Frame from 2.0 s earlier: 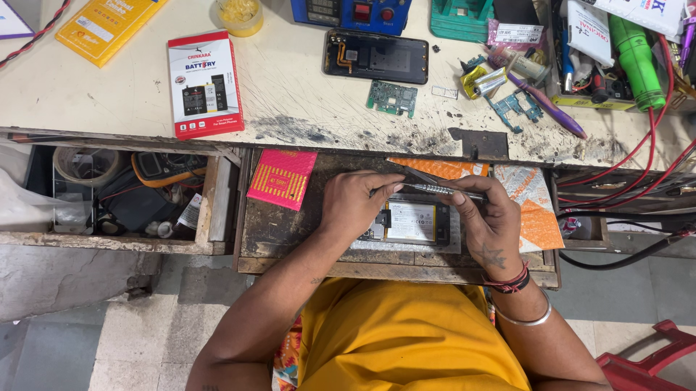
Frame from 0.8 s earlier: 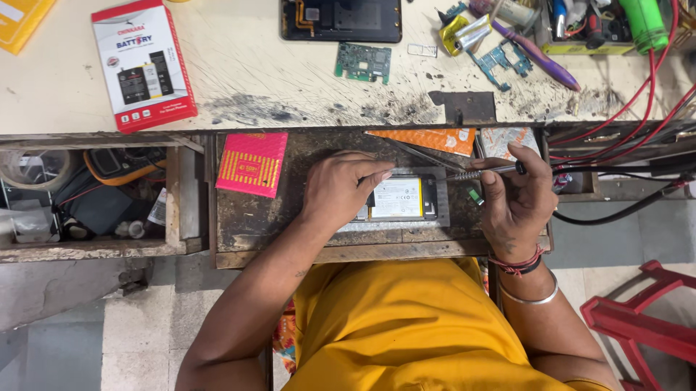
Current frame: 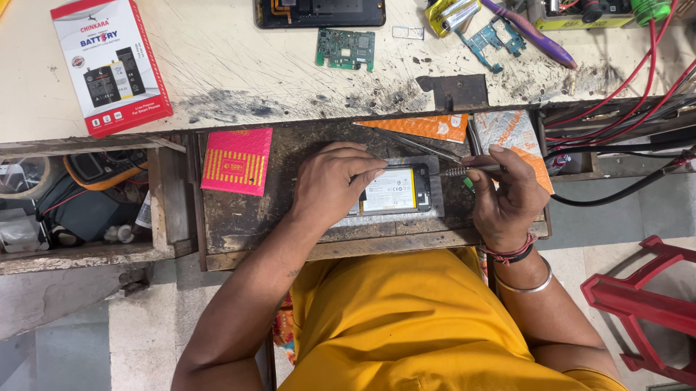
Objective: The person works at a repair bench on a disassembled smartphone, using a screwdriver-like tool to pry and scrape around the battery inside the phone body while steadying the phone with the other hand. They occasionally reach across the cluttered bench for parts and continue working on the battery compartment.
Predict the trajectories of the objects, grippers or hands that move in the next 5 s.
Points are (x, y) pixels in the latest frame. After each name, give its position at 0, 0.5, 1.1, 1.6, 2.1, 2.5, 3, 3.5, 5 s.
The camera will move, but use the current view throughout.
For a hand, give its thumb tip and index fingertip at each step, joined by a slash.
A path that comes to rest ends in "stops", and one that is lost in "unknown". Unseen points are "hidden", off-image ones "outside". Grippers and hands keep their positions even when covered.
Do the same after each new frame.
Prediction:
silver precision screwdriver: (470, 171) (457, 172) (452, 166) (449, 163) (451, 161) (448, 161) (450, 161) (452, 163) (428, 172)
right hand: (470, 167)/(495, 149) (451, 175)/(456, 157) (439, 175)/(452, 149) (440, 172)/(451, 147) (436, 173)/(452, 146) (435, 172)/(444, 143) (436, 172)/(454, 138) (436, 171)/(452, 142) (416, 178)/(449, 160)

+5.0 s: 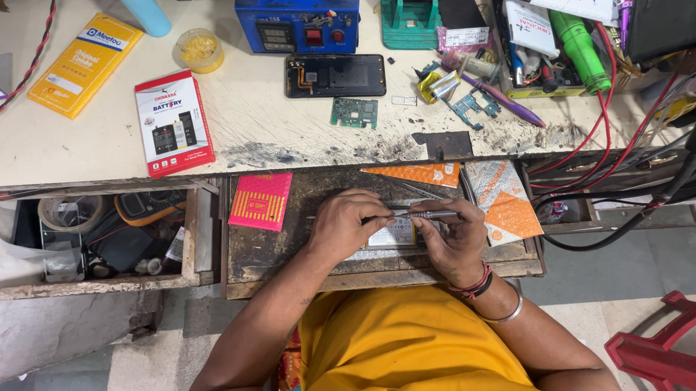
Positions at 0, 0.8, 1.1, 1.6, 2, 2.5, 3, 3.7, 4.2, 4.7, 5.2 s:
silver precision screwdriver: (426, 214) (426, 214) (426, 215) (427, 214) (463, 212) (474, 229) (474, 230) (465, 243) (456, 243) (439, 248) (438, 243)
right hand: (416, 220)/(444, 202) (416, 220)/(443, 203) (415, 221)/(442, 204) (417, 221)/(445, 203) (450, 216)/(487, 198) (456, 232)/(494, 211) (456, 230)/(492, 211) (447, 245)/(478, 223) (439, 253)/(463, 226) (446, 262)/(438, 247) (434, 256)/(441, 232)

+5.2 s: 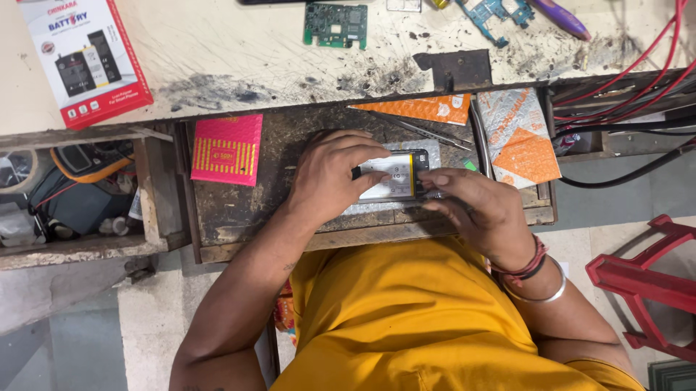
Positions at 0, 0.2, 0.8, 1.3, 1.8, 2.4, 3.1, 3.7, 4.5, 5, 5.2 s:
right hand: (434, 207)/(444, 182) (430, 205)/(439, 178) (433, 204)/(438, 181) (431, 203)/(437, 178) (425, 202)/(435, 177) (423, 201)/(430, 175) (422, 200)/(430, 177) (420, 200)/(426, 180) (417, 202)/(420, 181) (418, 200)/(429, 174) (417, 205)/(432, 175)

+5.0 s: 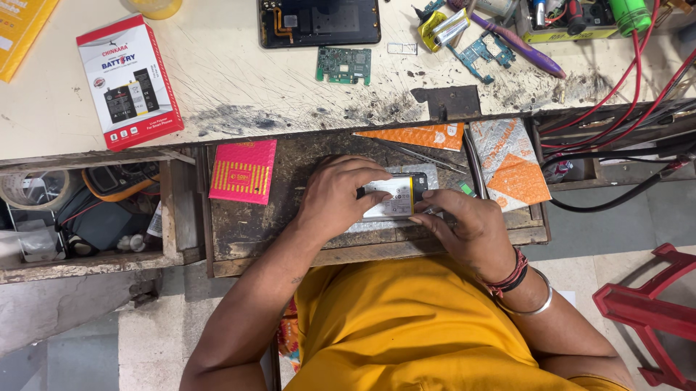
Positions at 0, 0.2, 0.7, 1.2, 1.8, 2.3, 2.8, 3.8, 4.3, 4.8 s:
silver precision screwdriver: (432, 210) (432, 212) (431, 210) (445, 126) (363, 10) (357, 9) (366, 9) (363, 12) (373, 14) (427, 110)
left hand: (389, 200)/(386, 177) (388, 199)/(387, 177) (388, 198)/(386, 176) (388, 196)/(386, 176) (387, 194)/(385, 175) (387, 193)/(385, 174) (387, 192)/(384, 173) (386, 187)/(383, 169) (382, 176)/(377, 158) (371, 155)/(358, 130)
right hand: (418, 220)/(428, 195) (417, 224)/(430, 195) (424, 223)/(427, 200) (424, 140)/(458, 96) (351, 11)/outside (347, 9)/outside (360, 8)/outside (361, 8)/outside (375, 11)/outside (432, 110)/(455, 93)

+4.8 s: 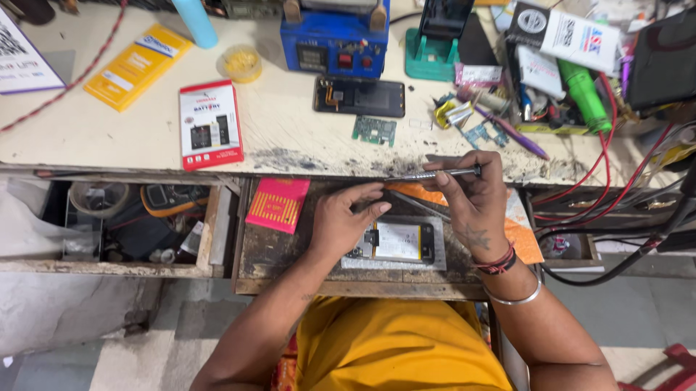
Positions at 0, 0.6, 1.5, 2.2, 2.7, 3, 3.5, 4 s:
silver precision screwdriver: (437, 174) (428, 197) (425, 204) (424, 207) (414, 207) (409, 210) (503, 234) (477, 264)
left hand: (387, 206)/(378, 185) (389, 212)/(385, 201) (389, 216)/(384, 207) (389, 218)/(383, 208) (387, 219)/(383, 203) (393, 229)/(389, 195) (402, 248)/(399, 209) (400, 255)/(400, 225)
right hand: (441, 173)/(460, 163) (434, 198)/(451, 187) (428, 204)/(444, 196) (424, 207)/(439, 198) (416, 209)/(431, 200) (417, 210)/(431, 201) (492, 235)/(527, 218) (472, 265)/(494, 248)

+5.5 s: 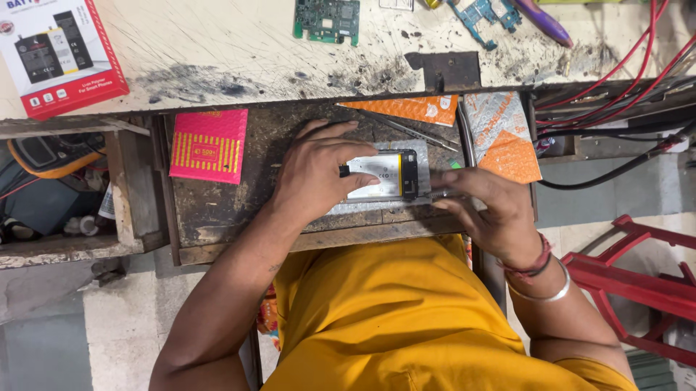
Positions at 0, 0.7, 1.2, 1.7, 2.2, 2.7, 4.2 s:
silver precision screwdriver: (448, 193) (446, 196) (444, 194) (444, 191) (442, 190) (474, 146) (431, 82)
left hand: (375, 182)/(373, 153) (374, 182)/(370, 154) (373, 181)/(371, 153) (374, 182)/(372, 154) (376, 180)/(373, 154) (376, 178)/(372, 150) (365, 136)/(353, 108)
right hand: (438, 204)/(448, 182) (437, 207)/(445, 187) (432, 203)/(444, 180) (434, 200)/(446, 172) (434, 203)/(445, 175) (457, 163)/(491, 125) (427, 84)/(467, 64)

